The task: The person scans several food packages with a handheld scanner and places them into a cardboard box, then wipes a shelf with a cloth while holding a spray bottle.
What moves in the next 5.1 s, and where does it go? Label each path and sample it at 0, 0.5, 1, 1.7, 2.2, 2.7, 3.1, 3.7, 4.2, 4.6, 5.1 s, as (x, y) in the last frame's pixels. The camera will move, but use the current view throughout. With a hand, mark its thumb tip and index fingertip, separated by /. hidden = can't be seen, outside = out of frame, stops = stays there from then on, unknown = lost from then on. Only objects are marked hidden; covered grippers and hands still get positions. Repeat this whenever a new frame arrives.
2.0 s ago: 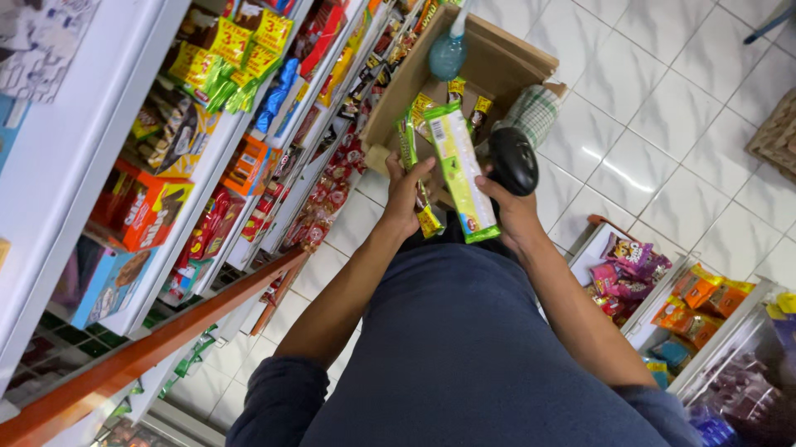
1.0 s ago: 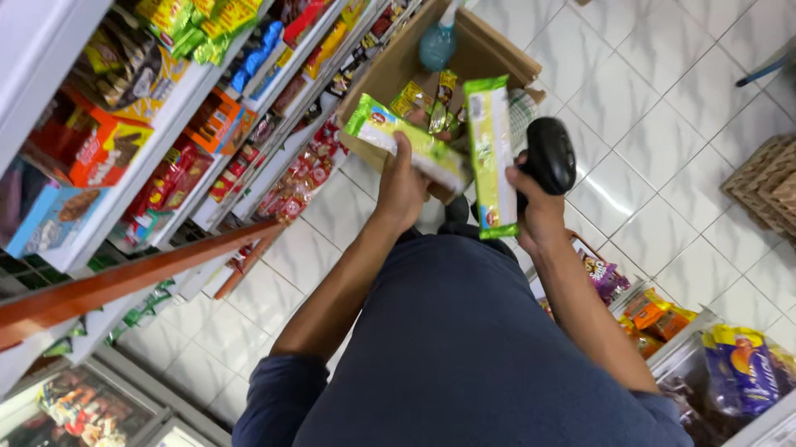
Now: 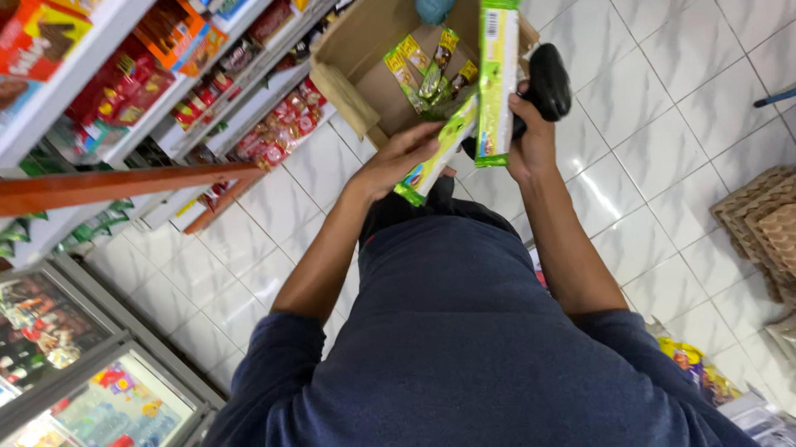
black handheld barcode scanner: (546, 84) (495, 103) (481, 118) (456, 114) (429, 87) (312, 94) (262, 71) (332, 45) outside outside outside
green and brown chocolate biscuit pack: (496, 81) (438, 112) (423, 125) (413, 159) (349, 131) (248, 182) (143, 118) (135, 15) outside outside outside
green and brown chocolate biscuit pack: (442, 149) (404, 119) (400, 111) (416, 113) (355, 117) (232, 132) (204, 139) (214, 43) outside outside outside
left hand: (439, 149)/(455, 128) (417, 118)/(416, 98) (422, 129)/(411, 105) (428, 144)/(415, 118) (368, 136)/(349, 116) (280, 172)/(249, 153) (203, 135)/(192, 116) (221, 39)/(217, 23) outside outside outside
right hand: (514, 99)/(521, 89) (460, 124)/(471, 109) (474, 153)/(479, 130) (452, 150)/(455, 127) (421, 98)/(409, 96) (322, 122)/(308, 107) (267, 127)/(245, 79) (302, 73)/(316, 43) outside outside outside

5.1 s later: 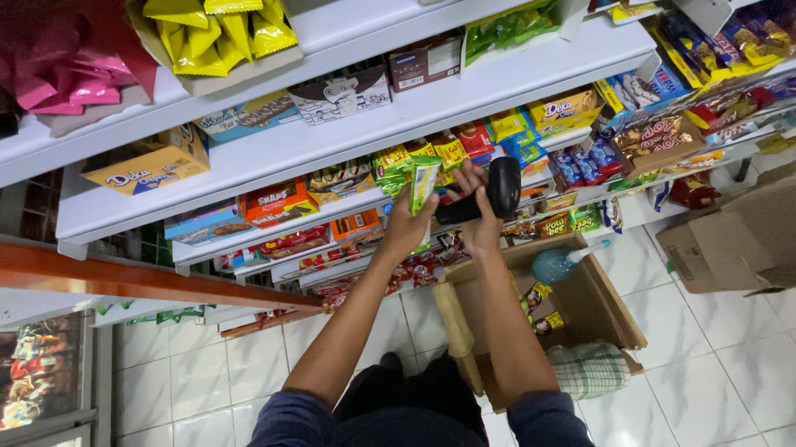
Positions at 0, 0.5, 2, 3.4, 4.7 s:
black handheld barcode scanner: (500, 190) (494, 209) (507, 213) (546, 343) (474, 296)
green and brown chocolate biscuit pack: (423, 191) (442, 227) (436, 162) (447, 149) (447, 149)
left hand: (436, 196)/(436, 179) (421, 232)/(443, 212) (421, 185)/(428, 178) (481, 329)/(486, 319) (498, 298)/(512, 280)
right hand: (484, 193)/(479, 178) (495, 222)/(474, 204) (490, 213)/(479, 201) (532, 338)/(529, 335) (475, 299)/(484, 294)

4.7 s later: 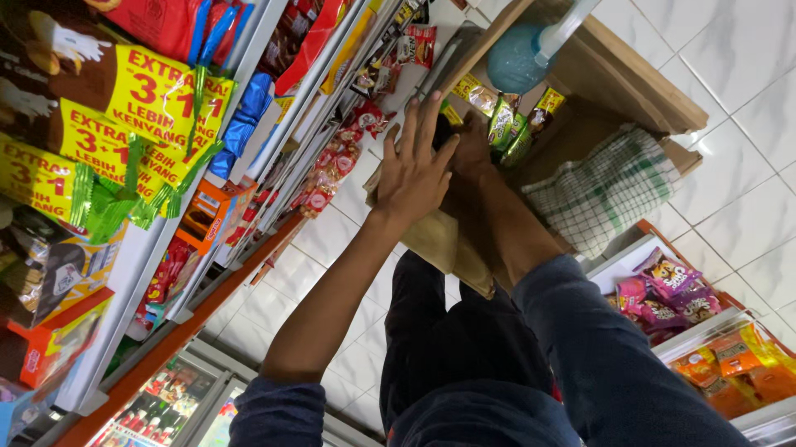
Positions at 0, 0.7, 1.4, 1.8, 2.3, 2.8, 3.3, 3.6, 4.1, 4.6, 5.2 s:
black handheld barcode scanner: (443, 134) (446, 129) (466, 191) (494, 262) (524, 281) (507, 290) (530, 292) (508, 294) (533, 284) (493, 327) (505, 308)
green and yellow Sari Gandum biscuit pack: hidden hidden (476, 167) (462, 254) (452, 282) (453, 300) (474, 305) (455, 298) (440, 275) (445, 287) (451, 286)
green and yellow Sari Gandum biscuit pack: hidden hidden hidden (448, 248) (426, 277) (415, 284) (407, 285) (427, 291) (400, 274) (413, 281) (425, 278)
left hand: (450, 175)/(454, 137) (455, 178)/(456, 138) (433, 223)/(438, 200) (442, 307)/(417, 258) (452, 312)/(444, 275) (440, 304)/(428, 274) (406, 289)/(435, 250) (438, 303)/(452, 260) (438, 287)/(440, 261) (445, 298)/(443, 273) (453, 297)/(452, 274)
right hand: (444, 139)/(453, 120) (454, 147)/(461, 122) (475, 211)/(471, 180) (469, 292)/(474, 254) (480, 297)/(496, 269) (463, 308)/(476, 286) (477, 305)/(493, 287) (468, 309)/(477, 289) (498, 304)/(501, 283) (481, 354)/(487, 325) (488, 333)/(500, 306)

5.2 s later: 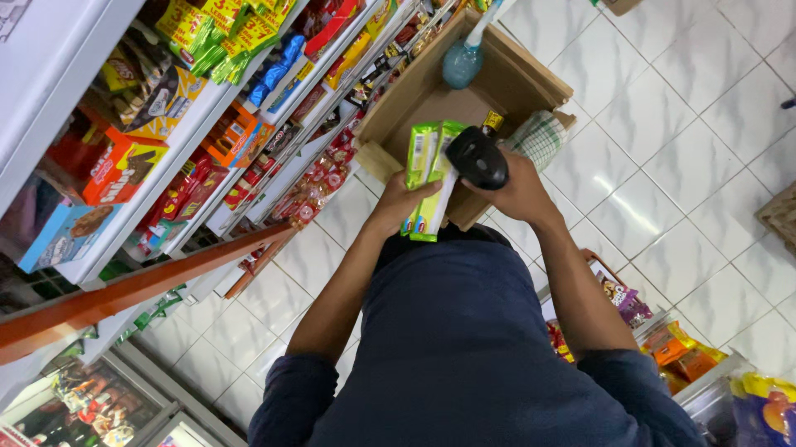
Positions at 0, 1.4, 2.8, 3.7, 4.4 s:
black handheld barcode scanner: (478, 159) (535, 207) (570, 234) (501, 205) (528, 200)
green and yellow Sari Gandum biscuit pack: (438, 181) (509, 170) (500, 190) (492, 185) (481, 185)
green and yellow Sari Gandum biscuit pack: (418, 174) (478, 161) (474, 165) (486, 166) hidden
green and white checked cloth: (537, 140) (551, 157) (529, 224) (530, 165) (501, 198)
left hand: (440, 185)/(439, 176) (496, 180)/(494, 180) (496, 189)/(494, 176) (475, 155)/(512, 175) (478, 170)/(492, 169)
right hand: (466, 184)/(474, 161) (507, 212)/(530, 199) (529, 229)/(539, 232) (486, 221)/(505, 193) (493, 212)/(507, 201)

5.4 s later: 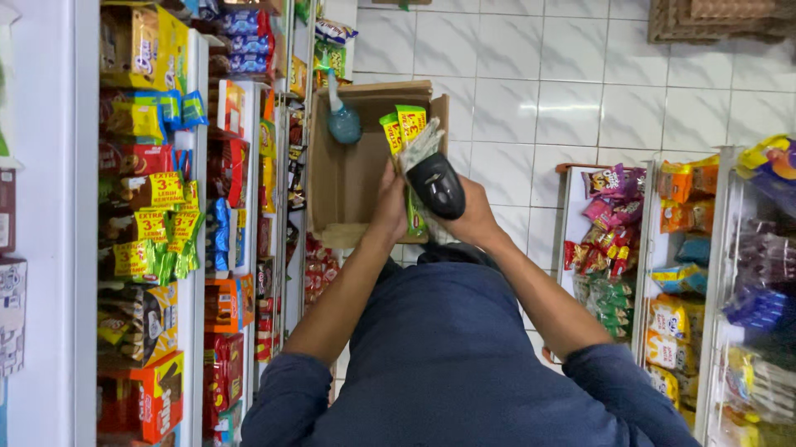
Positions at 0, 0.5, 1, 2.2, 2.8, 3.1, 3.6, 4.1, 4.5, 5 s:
black handheld barcode scanner: (437, 186) (467, 177) (487, 168) (487, 149) (463, 149) (451, 138) (367, 179) (322, 202) (283, 189) (246, 199)
green and yellow Sari Gandum biscuit pack: (414, 168) (436, 181) (440, 200) (405, 154) (394, 163) (386, 166) (298, 221) (221, 283) (174, 279) (146, 295)
green and yellow Sari Gandum biscuit pack: (397, 159) (419, 174) hidden (395, 159) (379, 168) (375, 175) (310, 216) (257, 265) (216, 274) (186, 293)
green and white checked cloth: (423, 149) (448, 188) (456, 183) (437, 165) (410, 112) stops
left hand: (408, 166)/(409, 146) (425, 170)/(429, 152) (457, 206)/(448, 175) (402, 186)/(392, 145) (386, 158)/(392, 149) (377, 165)/(386, 153) (327, 192)/(309, 189) (240, 258)/(238, 239) (199, 262)/(199, 253) (163, 282)/(165, 272)
right hand: (430, 207)/(433, 182) (448, 203)/(456, 193) (464, 185)/(469, 170) (476, 170)/(484, 149) (458, 167)/(466, 152) (436, 161)/(444, 156) (361, 212)/(360, 192) (318, 233)/(314, 217) (281, 225)/(275, 201) (251, 232)/(237, 203)

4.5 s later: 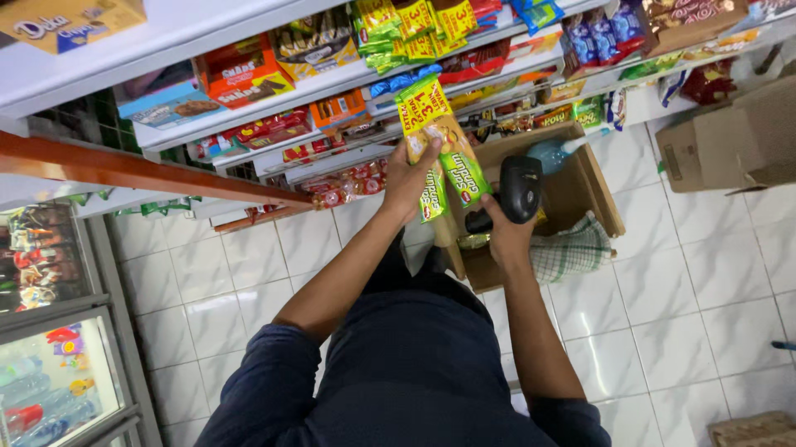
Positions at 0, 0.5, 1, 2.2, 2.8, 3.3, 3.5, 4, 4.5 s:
black handheld barcode scanner: (519, 190) (490, 157) (491, 154) (501, 85) (466, 136) (467, 139) (467, 140) (480, 119) (466, 108)
green and yellow Sari Gandum biscuit pack: (451, 140) (420, 117) (421, 109) (423, 24) stops
green and yellow Sari Gandum biscuit pack: (423, 156) (398, 136) (398, 135) (407, 111) (416, 104) (407, 95) (409, 96) (418, 79) (402, 58)
left hand: (437, 141)/(435, 134) (409, 116)/(409, 111) (417, 120)/(411, 110) (412, 98)/(419, 83) (416, 87)/(408, 77) (405, 85)/(420, 74) (406, 85)/(416, 74) (416, 102)/(420, 81) (378, 73)/(400, 67)
right hand: (483, 198)/(500, 184) (460, 170)/(480, 149) (461, 165)/(481, 144) (480, 90)/(472, 82) (432, 152)/(447, 128) (434, 151)/(448, 140) (435, 148)/(455, 128) (441, 124)/(462, 103) (441, 118)/(439, 99)

